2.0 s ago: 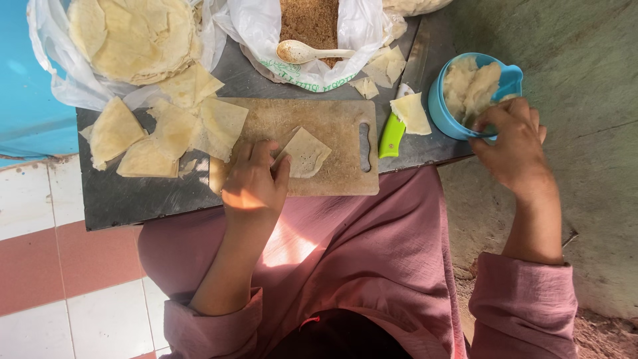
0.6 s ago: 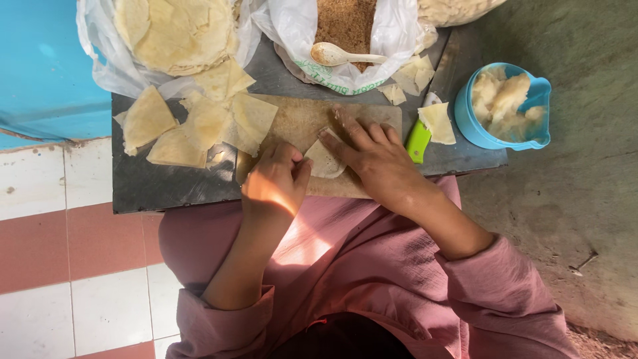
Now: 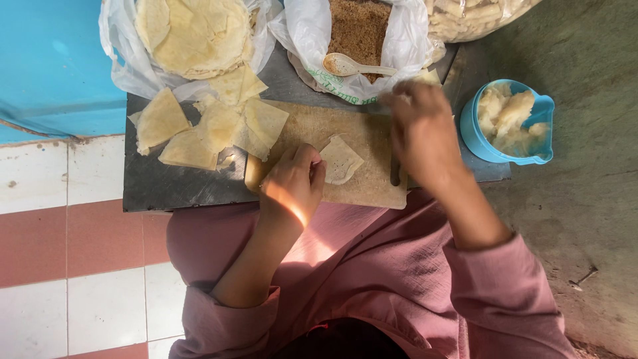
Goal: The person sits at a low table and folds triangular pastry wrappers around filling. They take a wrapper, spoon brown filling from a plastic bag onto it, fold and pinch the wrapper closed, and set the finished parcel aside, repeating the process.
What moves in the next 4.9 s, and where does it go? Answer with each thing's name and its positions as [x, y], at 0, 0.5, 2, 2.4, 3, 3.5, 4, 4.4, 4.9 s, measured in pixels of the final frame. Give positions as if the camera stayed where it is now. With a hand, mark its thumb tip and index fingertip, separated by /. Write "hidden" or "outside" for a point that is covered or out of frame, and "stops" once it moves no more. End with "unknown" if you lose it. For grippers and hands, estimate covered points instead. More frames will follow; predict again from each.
small white plastic spoon: [353, 67] [366, 27] [378, 81] [358, 158] [371, 53] [364, 44] stops
triangular pastry wrapper: [339, 161] [341, 145] [333, 147] [332, 150] [336, 151] [332, 143] [328, 146] [325, 148] [330, 145]
left hand: [322, 164]/[314, 163] [321, 149]/[318, 138] [313, 150]/[308, 140] [315, 156]/[311, 143] [323, 159]/[323, 143] [322, 162]/[320, 149] [322, 163]/[323, 150] [319, 163]/[316, 142] [325, 163]/[325, 154]
right hand: [395, 121]/[384, 97] [394, 37]/[394, 38] [412, 69]/[406, 71] [384, 155]/[381, 150] [389, 75]/[387, 55] [347, 161]/[356, 152] [346, 143]/[347, 130] [341, 163]/[335, 146] [339, 161]/[341, 152]

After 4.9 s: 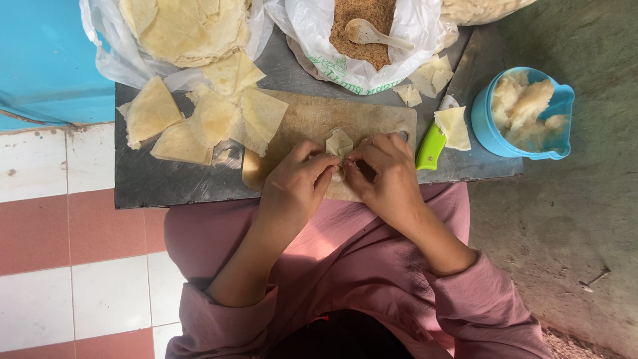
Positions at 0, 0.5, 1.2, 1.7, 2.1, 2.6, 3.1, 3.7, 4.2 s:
triangular pastry wrapper: [339, 150] [337, 151] [336, 151] [340, 150] [337, 150] [337, 149] [338, 144] [335, 139] [339, 137]
left hand: [333, 170]/[334, 159] [330, 169]/[331, 162] [332, 174]/[333, 166] [338, 164]/[336, 160] [332, 173]/[330, 161] [330, 154]/[326, 149] [333, 156]/[327, 149] [330, 152]/[327, 143] [332, 144]/[331, 138]
right hand: [348, 167]/[351, 157] [353, 166]/[356, 159] [352, 184]/[344, 167] [348, 173]/[353, 165] [345, 172]/[344, 157] [344, 160]/[345, 150] [342, 164]/[342, 145] [341, 156]/[343, 143] [345, 145]/[347, 130]

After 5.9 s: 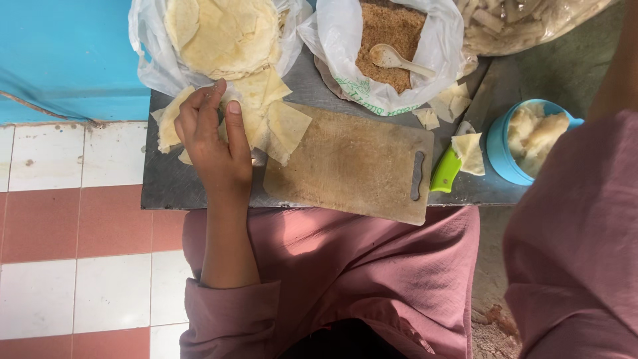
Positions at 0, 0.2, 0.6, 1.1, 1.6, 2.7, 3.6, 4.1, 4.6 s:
small white plastic spoon: [397, 61] [397, 61] [397, 61] [397, 61] [397, 61] [397, 61] [385, 62] [377, 58] [410, 83]
triangular pastry wrapper: [288, 128] [288, 128] [291, 113] [352, 179] [369, 189] [348, 196] [358, 181] [353, 182] [352, 184]
left hand: [233, 105]/[223, 84] [224, 105]/[218, 85] [267, 130]/[279, 133] [342, 175]/[343, 145] [362, 185]/[365, 157] [334, 191]/[325, 188] [341, 175]/[335, 175] [335, 175]/[329, 176] [333, 180]/[325, 181]

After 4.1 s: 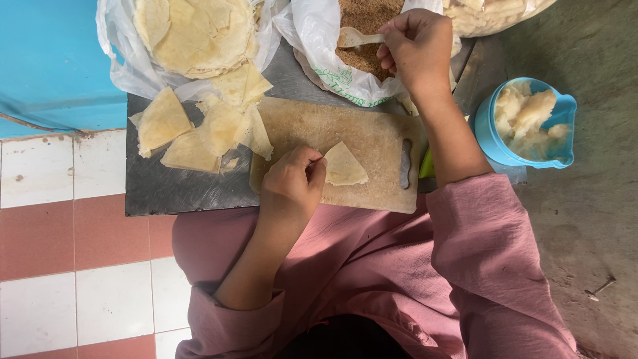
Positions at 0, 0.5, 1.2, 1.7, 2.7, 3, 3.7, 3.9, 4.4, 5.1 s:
small white plastic spoon: [362, 38] [396, 60] [357, 176] [361, 175] [383, 44] stops
left hand: [323, 160]/[317, 161] [322, 165]/[314, 168] [323, 176]/[316, 174] [326, 178]/[324, 169] [329, 181]/[330, 172] [330, 182]/[329, 173] [330, 181]/[334, 169] [331, 187]/[335, 180] [342, 183]/[340, 179] [336, 180]/[335, 171]
right hand: [387, 29]/[384, 33] [442, 58]/[436, 60] [396, 200]/[393, 193] [407, 193]/[403, 187] [361, 193]/[358, 179] [363, 180]/[358, 166] [351, 192]/[341, 179] [348, 204]/[343, 186] [354, 178]/[363, 169] [349, 185]/[353, 175]

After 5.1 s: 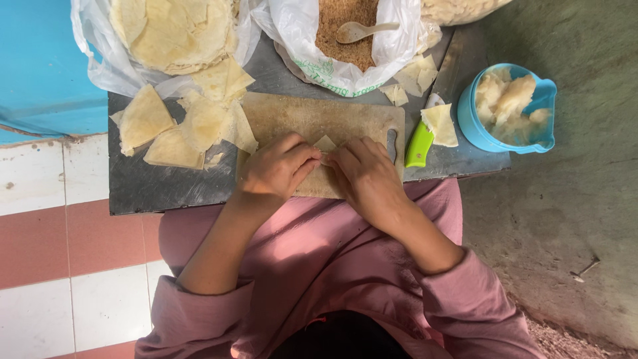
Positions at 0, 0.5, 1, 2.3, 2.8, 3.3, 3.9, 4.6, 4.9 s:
triangular pastry wrapper: [325, 150] [323, 148] [325, 143] [327, 128] hidden hidden hidden hidden hidden
triangular pastry wrapper: [243, 129] [243, 129] [243, 129] [243, 129] [243, 129] [243, 129] [295, 135] [337, 160] [330, 159]
left hand: [318, 164]/[316, 155] [313, 152]/[314, 146] [307, 159]/[315, 138] [232, 120]/[239, 63] [205, 102]/[188, 54] [152, 80]/[135, 41] [274, 138]/[281, 130] [340, 159]/[339, 135] [324, 168]/[317, 124]
right hand: [330, 168]/[334, 158] [331, 153]/[336, 144] [331, 160]/[332, 139] [345, 132]/[346, 104] [387, 19]/[391, 9] [279, 38]/[271, 19] [301, 115]/[296, 117] [489, 157]/[494, 150] [489, 161]/[496, 153]

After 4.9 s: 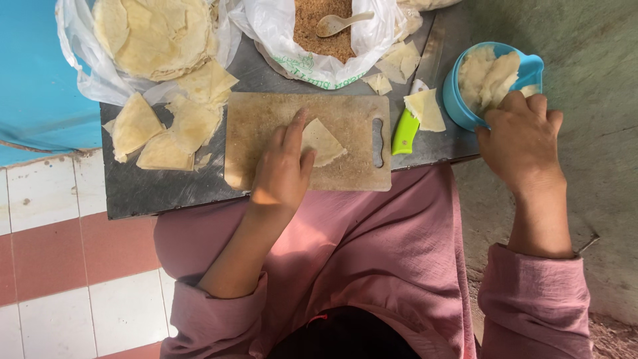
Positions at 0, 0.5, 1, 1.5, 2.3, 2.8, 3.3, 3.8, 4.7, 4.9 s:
small white plastic spoon: [341, 23] [341, 23] [341, 23] [341, 23] outside outside [339, 95] [325, 105] outside outside
triangular pastry wrapper: [323, 145] [312, 147] [306, 147] [346, 120] [318, 120] [319, 115] [319, 117] [321, 115] stops
left hand: [312, 151]/[300, 108] [295, 153]/[279, 116] [285, 149]/[275, 142] [330, 121]/[325, 119] [292, 110]/[292, 106] [291, 98]/[290, 97] [289, 107]/[287, 103] [290, 111]/[285, 103] [295, 106]/[292, 95] [296, 106]/[293, 94]
right hand: [482, 133]/[490, 125] [379, 149]/[351, 130] [320, 162]/[297, 128] [382, 11]/outside outside outside [378, 63]/[370, 62] [361, 115]/[351, 107] [326, 90]/[334, 84] [326, 79]/[330, 72]

